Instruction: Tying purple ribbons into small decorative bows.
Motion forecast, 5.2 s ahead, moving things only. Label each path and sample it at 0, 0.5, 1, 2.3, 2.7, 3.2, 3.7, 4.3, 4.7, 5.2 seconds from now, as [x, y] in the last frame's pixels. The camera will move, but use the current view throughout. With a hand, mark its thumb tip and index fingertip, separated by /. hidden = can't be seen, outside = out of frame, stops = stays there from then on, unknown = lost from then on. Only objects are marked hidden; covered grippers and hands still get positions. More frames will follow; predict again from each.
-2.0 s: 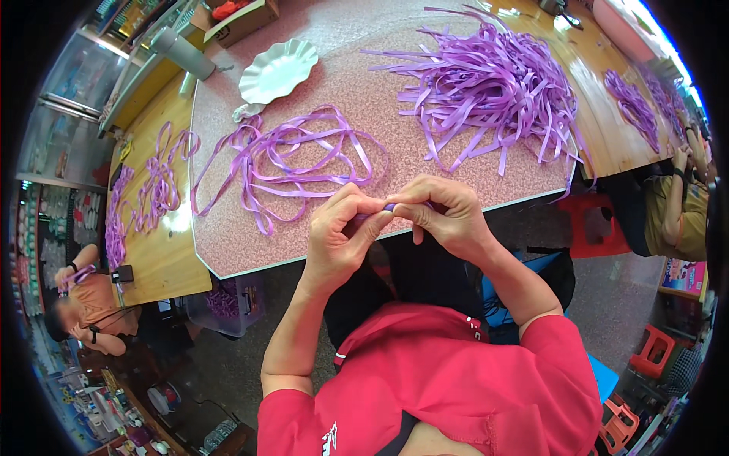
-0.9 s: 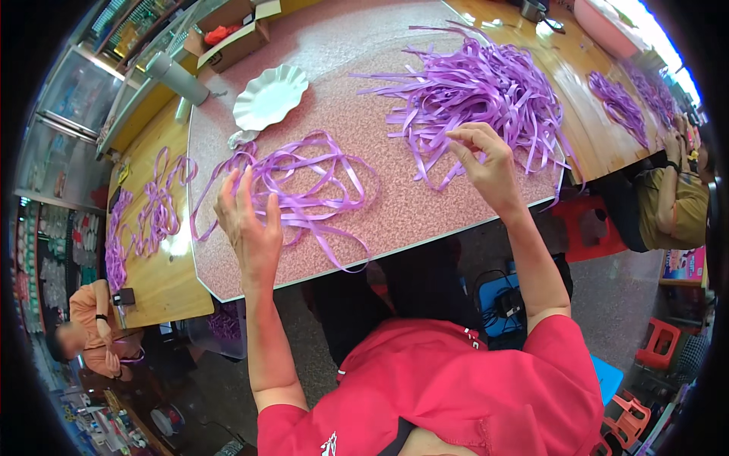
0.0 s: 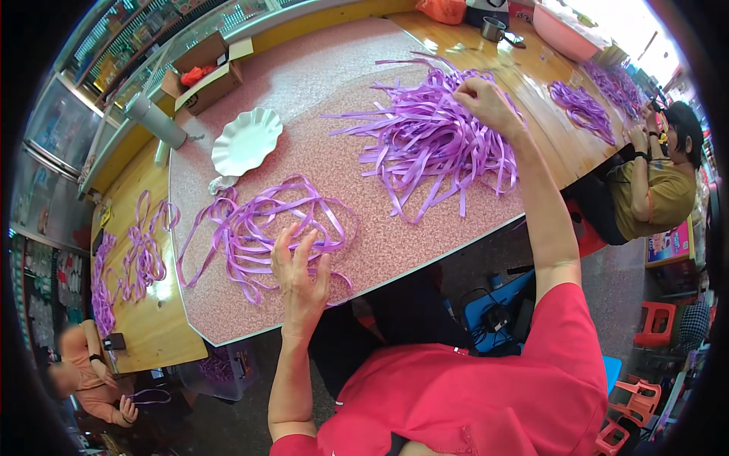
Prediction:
purple satin ribbon: [458, 97] [368, 113] [353, 193] [323, 158] [306, 181] [302, 250] [288, 294] [288, 298] [300, 287] [301, 286]
left hand: [326, 258]/[314, 233] [338, 228]/[322, 197] [354, 212]/[359, 202] [268, 161]/[254, 148] [291, 193]/[289, 180] [292, 252]/[297, 250] [280, 298]/[286, 296] [279, 300]/[281, 291] [300, 299]/[295, 284] [296, 300]/[292, 297]
right hand: [453, 98]/[458, 97] [366, 95]/[368, 106] [346, 156]/[335, 163] [323, 158]/[328, 155] [318, 176]/[321, 173] [309, 263]/[292, 237] [300, 300]/[285, 291] [299, 300]/[298, 293] [307, 291]/[308, 286] [311, 285]/[309, 277]

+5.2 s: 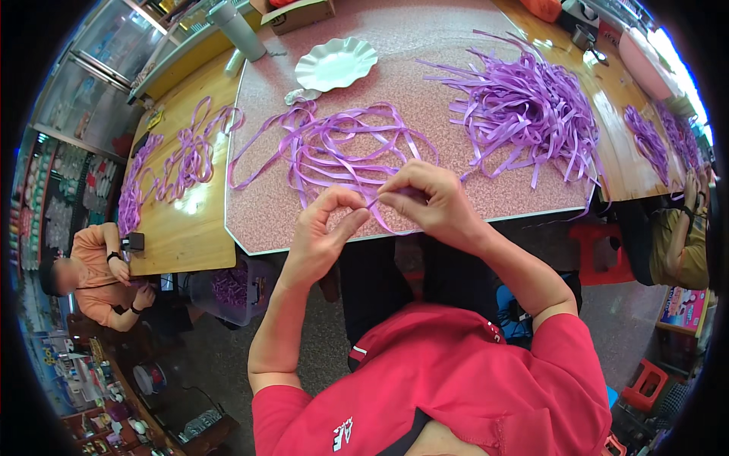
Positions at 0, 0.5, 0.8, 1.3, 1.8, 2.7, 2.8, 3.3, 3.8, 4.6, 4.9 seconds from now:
purple satin ribbon: [374, 202] [378, 192] [379, 191] [379, 208] [375, 197] [382, 190] [382, 191] [386, 188] [389, 187] [392, 190] [396, 192]
left hand: [364, 216]/[361, 211] [376, 206]/[370, 198] [382, 207]/[382, 205] [365, 199]/[372, 196] [370, 201]/[369, 189] [380, 196]/[370, 191] [377, 197]/[365, 190] [387, 195]/[381, 193] [380, 196]/[378, 188] [387, 196]/[382, 191] [390, 200]/[382, 196]
right hand: [386, 203]/[386, 195] [385, 198]/[386, 200] [384, 189]/[383, 204] [387, 211]/[385, 204] [385, 207]/[384, 198] [393, 186]/[389, 195] [395, 186]/[392, 193] [396, 192]/[394, 192] [399, 183]/[395, 190] [404, 183]/[399, 193] [404, 194]/[396, 189]

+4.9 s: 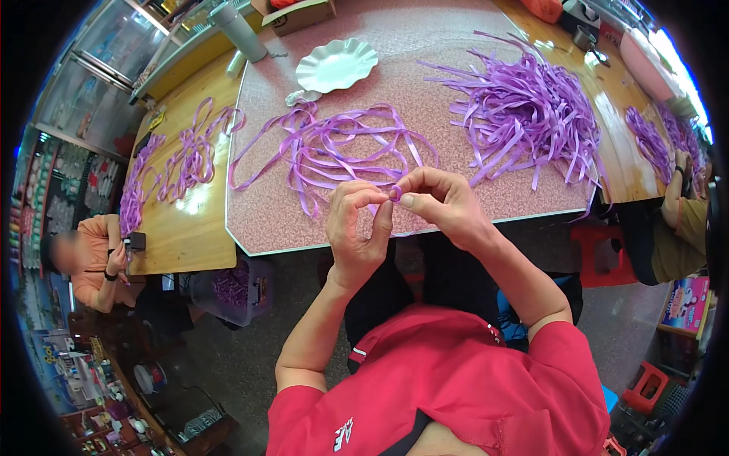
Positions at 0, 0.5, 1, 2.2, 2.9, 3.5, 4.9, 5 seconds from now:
purple satin ribbon: [394, 194] [398, 201] [405, 204] [407, 208] [407, 208] [398, 235] [460, 203] [467, 180]
left hand: [388, 202]/[380, 198] [392, 204]/[386, 200] [399, 208]/[393, 205] [400, 205]/[403, 205] [410, 219]/[404, 195] [387, 242]/[386, 238] [438, 231]/[446, 210] [419, 224]/[428, 215]
right hand: [402, 196]/[394, 191] [410, 207]/[406, 197] [414, 207]/[409, 202] [417, 211]/[410, 201] [420, 211]/[417, 205] [412, 237]/[414, 232] [489, 137]/[468, 138] [561, 111]/[538, 102]

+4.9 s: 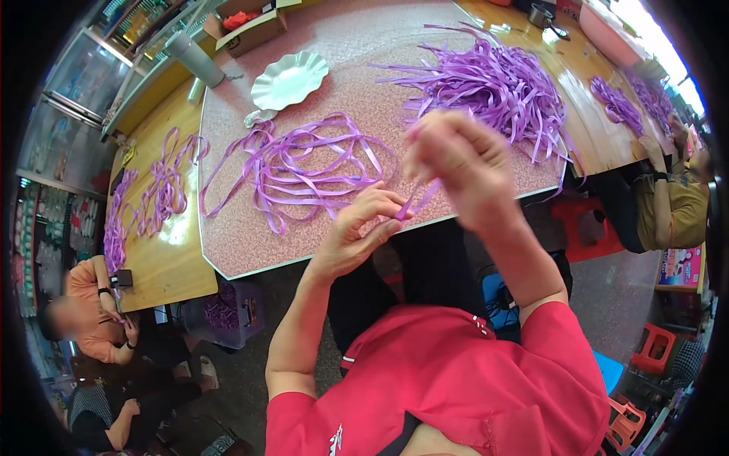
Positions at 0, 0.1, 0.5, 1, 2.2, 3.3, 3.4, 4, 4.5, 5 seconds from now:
purple satin ribbon: [415, 203] [415, 180] [430, 146] [402, 184] [318, 231] [346, 215] [345, 213] [344, 198] [351, 202] [363, 202]
left hand: [401, 232]/[406, 211] [378, 229]/[386, 219] [299, 216]/[306, 213] [316, 217]/[324, 218] [311, 229]/[317, 231] [339, 229]/[335, 222] [333, 225]/[339, 223] [336, 208]/[334, 203] [348, 214]/[345, 208] [352, 226]/[359, 216]
right hand: [429, 132]/[409, 137] [504, 91]/[475, 86] [556, 80]/[542, 72] [515, 83]/[520, 66] [327, 233]/[325, 226] [358, 214]/[358, 210] [360, 208]/[360, 202] [360, 203]/[354, 204] [361, 200]/[359, 200] [365, 201]/[376, 215]

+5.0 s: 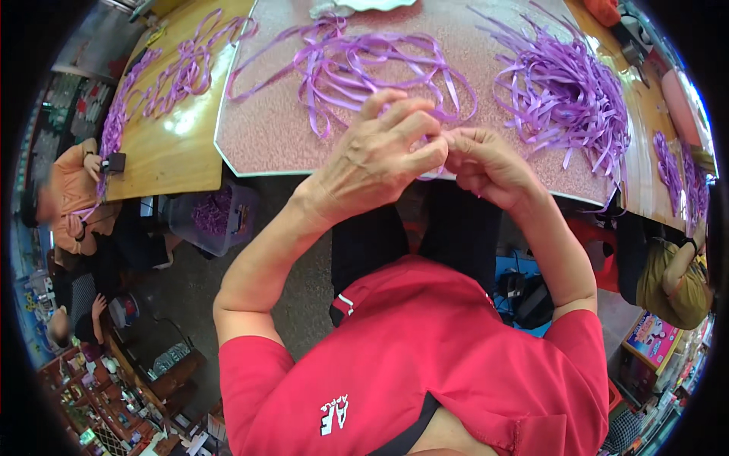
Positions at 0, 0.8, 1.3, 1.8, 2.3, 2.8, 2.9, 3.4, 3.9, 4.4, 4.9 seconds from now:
purple satin ribbon: [444, 135] [436, 126] [438, 129] [431, 130] [430, 126] [431, 125] [433, 125] [433, 124] [432, 123] [434, 124] [436, 129]
left hand: [421, 156]/[438, 147] [427, 134]/[431, 132] [431, 140]/[430, 137] [422, 126]/[432, 126] [424, 133]/[426, 127] [429, 132]/[422, 122] [432, 132]/[423, 114] [429, 131]/[428, 123] [429, 135]/[421, 123] [430, 132]/[421, 123] [428, 136]/[427, 127]
right hand: [447, 134]/[449, 154] [443, 129]/[435, 127] [442, 127]/[435, 127] [442, 138]/[437, 131] [436, 136]/[432, 131] [448, 127]/[436, 130] stops

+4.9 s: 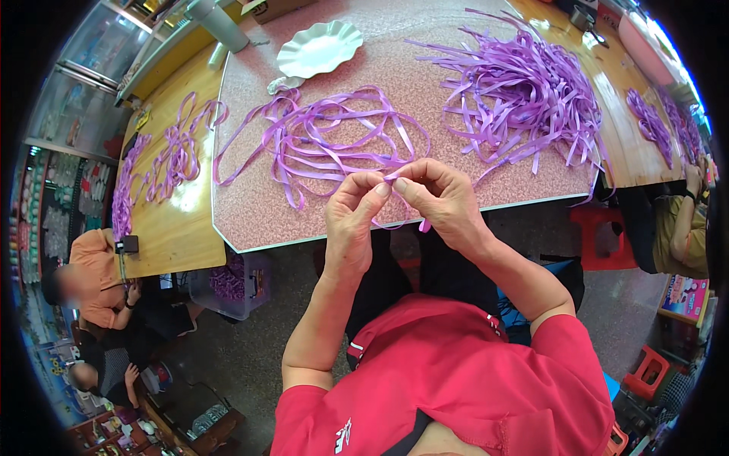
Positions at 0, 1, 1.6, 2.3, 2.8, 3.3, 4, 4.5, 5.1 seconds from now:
purple satin ribbon: [390, 179] [398, 180] [397, 183] [395, 183] [389, 179] [378, 190] [380, 190] [381, 180] [387, 181]
left hand: [383, 187]/[381, 179] [395, 192]/[388, 178] [393, 190]/[389, 175] [393, 196]/[389, 195] [371, 187]/[373, 191] [368, 189]/[372, 171] [371, 200]/[367, 194] [370, 190]/[369, 185] [357, 198]/[360, 193]
right hand: [398, 180]/[393, 179] [409, 176]/[408, 186] [407, 173]/[403, 183] [411, 178]/[400, 182] [406, 183]/[394, 158] [385, 195]/[387, 194] [393, 195]/[390, 188] [393, 195]/[393, 194] [402, 177]/[400, 177]

